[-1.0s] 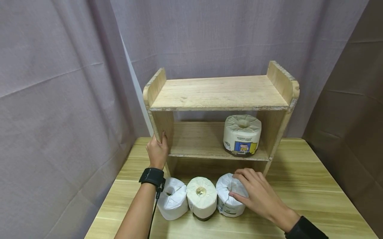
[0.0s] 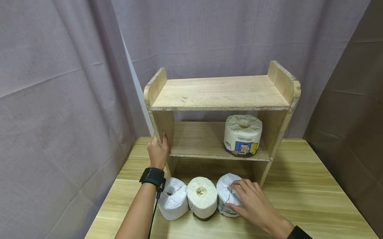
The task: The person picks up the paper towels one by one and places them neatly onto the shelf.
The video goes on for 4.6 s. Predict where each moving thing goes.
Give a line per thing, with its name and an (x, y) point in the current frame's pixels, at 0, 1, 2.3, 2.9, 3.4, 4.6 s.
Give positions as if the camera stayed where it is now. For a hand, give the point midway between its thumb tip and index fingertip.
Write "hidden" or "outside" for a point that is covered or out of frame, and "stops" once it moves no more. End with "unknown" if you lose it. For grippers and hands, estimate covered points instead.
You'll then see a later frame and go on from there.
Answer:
white wrapped toilet paper roll with black cartoon figure: (232, 195) (232, 195) (231, 195) (231, 195) (231, 192) (228, 176)
right hand: (235, 195) (233, 196) (231, 193) (232, 194) (233, 190) (233, 175)

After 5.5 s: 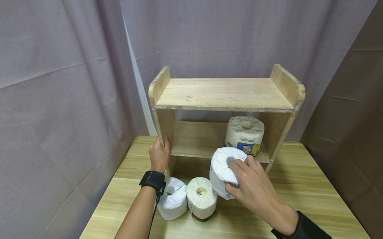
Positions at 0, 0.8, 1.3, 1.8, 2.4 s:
white wrapped toilet paper roll with black cartoon figure: (229, 173) (233, 170) (237, 165) (243, 154) (252, 139)
right hand: (234, 173) (240, 171) (245, 163) (253, 152) (262, 135)

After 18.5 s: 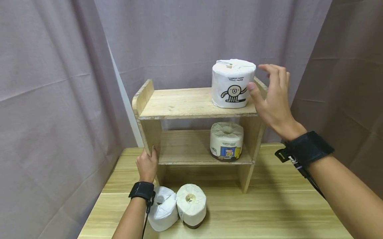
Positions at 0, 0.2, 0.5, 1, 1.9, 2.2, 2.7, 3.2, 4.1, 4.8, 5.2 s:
left hand: (160, 148) (161, 148) (160, 148) (160, 148) (161, 148) (161, 148) (161, 148) (161, 151) (156, 147) (179, 169) (196, 187)
right hand: (260, 75) (273, 83) (278, 96) (270, 108) (260, 135) (258, 139) (254, 143) (254, 146) stops

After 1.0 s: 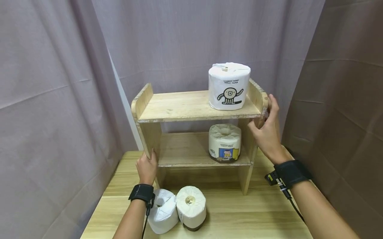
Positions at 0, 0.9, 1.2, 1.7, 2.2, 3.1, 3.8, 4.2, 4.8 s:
left hand: (160, 151) (160, 151) (160, 150) (160, 150) (161, 153) (156, 149) (178, 171) (195, 189) (205, 205)
right hand: (265, 109) (257, 136) (256, 140) (253, 144) (253, 147) stops

